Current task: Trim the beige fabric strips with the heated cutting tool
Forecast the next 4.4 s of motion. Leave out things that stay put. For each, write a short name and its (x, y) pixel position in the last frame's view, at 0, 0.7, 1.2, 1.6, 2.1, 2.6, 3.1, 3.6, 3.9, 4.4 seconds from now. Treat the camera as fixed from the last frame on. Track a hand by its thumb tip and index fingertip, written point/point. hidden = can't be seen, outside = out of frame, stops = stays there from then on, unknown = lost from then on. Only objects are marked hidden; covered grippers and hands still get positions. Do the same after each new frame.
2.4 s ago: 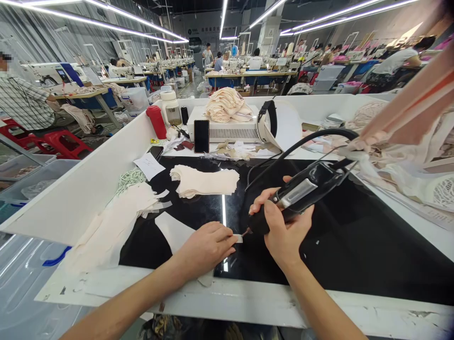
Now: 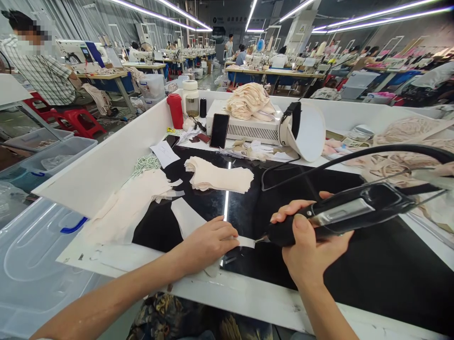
black heated cutting tool: (339, 212) (339, 210) (319, 205) (334, 208) (335, 214) (338, 215) (332, 216) (344, 234) (348, 248) (346, 251)
beige fabric piece: (195, 223) (197, 223) (196, 224) (197, 224) (197, 224) (196, 224) (196, 224) (197, 224) (197, 225) (204, 217)
left hand: (231, 244)/(240, 246) (229, 245)/(240, 246) (232, 245)/(242, 246) (231, 245)/(240, 246) (231, 244)/(241, 246) (232, 245)/(242, 246) (232, 244)/(241, 244) (222, 245)/(229, 249) (225, 251)/(228, 252) (228, 243)/(230, 248)
right hand: (290, 208)/(322, 197) (292, 207)/(323, 194) (276, 203)/(298, 191) (286, 206)/(305, 195) (287, 211)/(302, 199) (286, 215)/(301, 202) (285, 214)/(301, 204) (286, 224)/(309, 215) (285, 236)/(311, 225) (278, 237)/(303, 227)

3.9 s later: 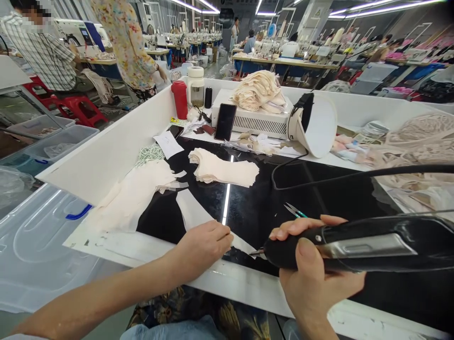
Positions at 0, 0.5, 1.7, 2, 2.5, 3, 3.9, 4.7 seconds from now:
black heated cutting tool: (362, 246) (359, 248) (361, 245) (357, 249) (356, 256) (352, 256) (326, 229) (338, 250)
beige fabric piece: (200, 216) (207, 209) (208, 220) stops
left hand: (227, 242)/(230, 244) (231, 235)/(232, 240) (228, 248)/(236, 248) (226, 248)/(235, 248) (223, 247)/(235, 246) (231, 256)/(233, 248) (231, 271)/(235, 253) (231, 265)/(235, 253)
right hand: (294, 230)/(321, 221) (286, 231)/(313, 222) (295, 229)/(323, 218) (292, 234)/(319, 222) (293, 237)/(320, 226) (294, 240)/(323, 228) (282, 219)/(308, 207) (290, 237)/(315, 222)

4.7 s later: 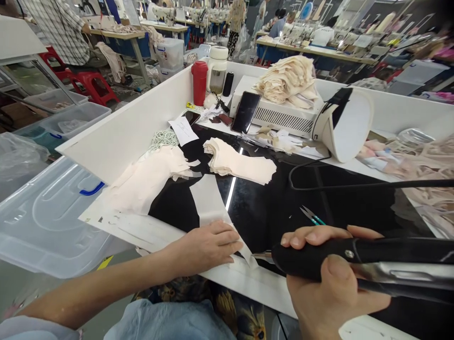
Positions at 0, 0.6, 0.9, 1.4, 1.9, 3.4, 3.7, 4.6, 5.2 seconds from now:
black heated cutting tool: (382, 266) (393, 265) (396, 258) (366, 242) (350, 229) (321, 202) (319, 202) (317, 201) (328, 211)
left hand: (239, 259)/(243, 248) (231, 265)/(242, 249) (231, 266)/(242, 249) (231, 269)/(243, 249) (233, 272)/(242, 251) (225, 268)/(237, 249) stops
right hand: (322, 243)/(351, 231) (317, 246)/(343, 230) (324, 239)/(348, 225) (302, 225)/(328, 213) (297, 216)/(320, 205) (273, 201)/(292, 190) (271, 200)/(291, 189) (270, 199)/(288, 189) (275, 206)/(295, 194)

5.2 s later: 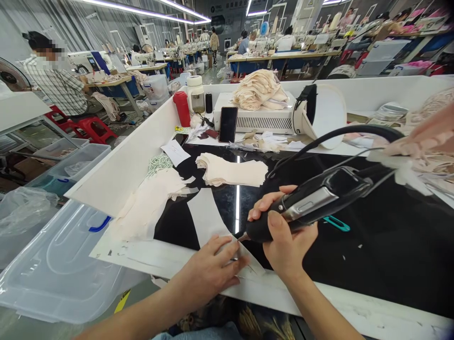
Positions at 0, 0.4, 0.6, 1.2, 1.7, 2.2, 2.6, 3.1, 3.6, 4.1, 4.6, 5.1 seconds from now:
black heated cutting tool: (309, 202) (306, 199) (326, 196) (340, 212) (358, 217) (339, 220) (341, 221) (340, 221) (340, 220) (342, 208) (321, 205) (314, 198)
beige fabric piece: (212, 229) (212, 228) (216, 226) (219, 228) (227, 232) (226, 233) (217, 232) (215, 228) (214, 229) (212, 227) stops
left hand: (242, 281)/(247, 257) (236, 271)/(243, 254) (216, 245)/(228, 241) (217, 239)/(229, 240) (221, 229)/(222, 227) (221, 231)/(220, 229) (240, 257)/(242, 257) (239, 254)/(244, 251) (237, 253)/(243, 250) (232, 252)/(244, 248) (231, 254)/(244, 248) (232, 256)/(242, 250)
right hand: (263, 207)/(280, 192) (265, 205)/(282, 190) (277, 202)/(291, 186) (288, 218)/(301, 198) (305, 224)/(312, 201) (289, 226)/(299, 204) (288, 228)/(299, 206) (289, 228)/(298, 206) (287, 229)/(299, 207) (288, 215)/(302, 197) (276, 211)/(291, 195) (271, 202)/(288, 189)

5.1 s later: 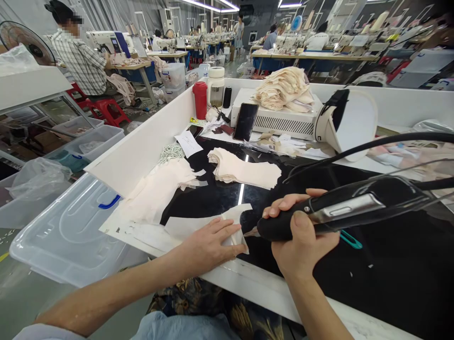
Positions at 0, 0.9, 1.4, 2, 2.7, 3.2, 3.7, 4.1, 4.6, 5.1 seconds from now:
black heated cutting tool: (338, 208) (350, 230) (359, 226) (341, 219) (355, 228) (358, 228) (356, 230) (357, 228) (355, 228) (340, 216)
beige fabric piece: (214, 220) (231, 227) (232, 227) (231, 234) (224, 256) (224, 256) (224, 255) (221, 258) stops
left hand: (233, 252)/(244, 248) (242, 259)/(245, 250) (236, 256)/(244, 249) (243, 276)/(249, 255) (221, 221)/(238, 228) (223, 224)/(235, 230) (227, 230)/(236, 231) (223, 231)/(240, 243) (225, 237)/(241, 245) (228, 238)/(243, 246)
right hand: (288, 205)/(307, 194) (292, 227)/(310, 212) (300, 221)/(317, 206) (288, 217)/(305, 203) (295, 227)/(310, 209) (294, 227)/(309, 209) (291, 228)/(309, 209) (292, 228)/(310, 209) (296, 226)/(312, 209) (286, 212)/(303, 201)

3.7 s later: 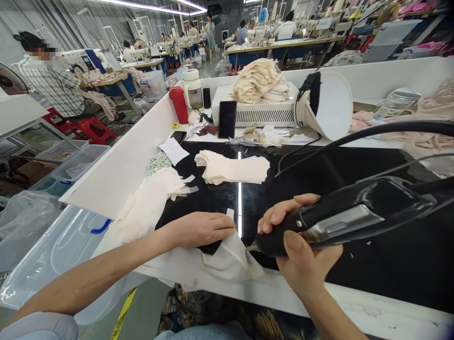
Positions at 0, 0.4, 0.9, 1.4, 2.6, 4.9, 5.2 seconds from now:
black heated cutting tool: (340, 219) (341, 217) (336, 217) (317, 206) (302, 188) (411, 159) (411, 159)
beige fabric piece: (226, 261) (223, 265) (224, 268) (224, 268) (224, 267) (221, 214) (216, 228)
left hand: (225, 234)/(234, 233) (221, 236)/(240, 245) (224, 242)/(241, 248) (227, 242)/(243, 247) (222, 240)/(241, 245) (205, 204)/(222, 219) (205, 197)/(213, 207)
right hand: (279, 227)/(295, 203) (279, 227)/(295, 203) (283, 224)/(298, 202) (273, 210)/(288, 195) (264, 195)/(283, 181) (217, 209)/(226, 217) (209, 204)/(224, 215)

